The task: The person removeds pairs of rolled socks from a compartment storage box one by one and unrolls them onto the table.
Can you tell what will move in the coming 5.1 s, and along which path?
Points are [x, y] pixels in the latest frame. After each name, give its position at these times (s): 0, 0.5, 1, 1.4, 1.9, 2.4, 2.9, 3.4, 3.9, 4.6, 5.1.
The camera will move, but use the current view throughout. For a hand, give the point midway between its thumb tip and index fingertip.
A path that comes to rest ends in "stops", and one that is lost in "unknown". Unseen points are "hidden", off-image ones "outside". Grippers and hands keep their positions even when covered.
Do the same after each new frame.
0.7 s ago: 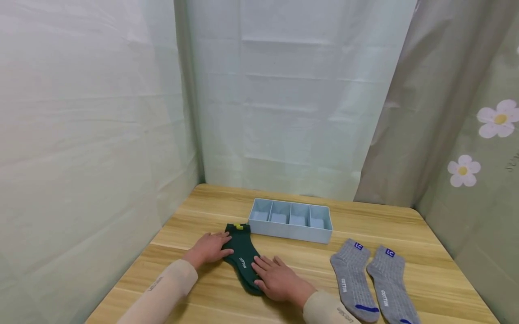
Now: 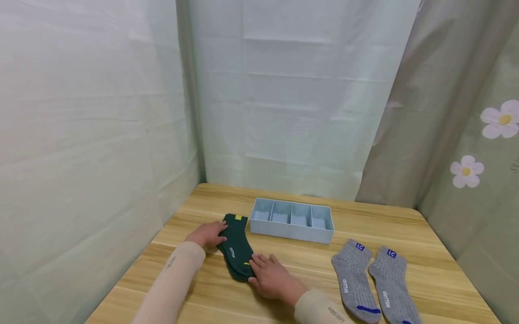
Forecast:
dark green sock with yellow marks: [237, 243] [238, 242] [238, 243] [238, 243] [238, 243] [238, 242] [237, 241] [234, 240] [234, 240] [218, 239] [203, 242]
left hand: [217, 234] [216, 230] [211, 231] [211, 237] [213, 231] [215, 229] [214, 228] [211, 227] [211, 228] [192, 231] [183, 229]

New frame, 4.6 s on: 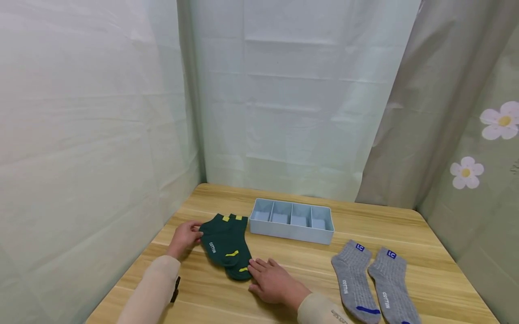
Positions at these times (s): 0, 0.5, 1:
dark green sock with yellow marks: [218, 239] [203, 242] [207, 243]
left hand: [192, 231] [184, 230] [201, 243]

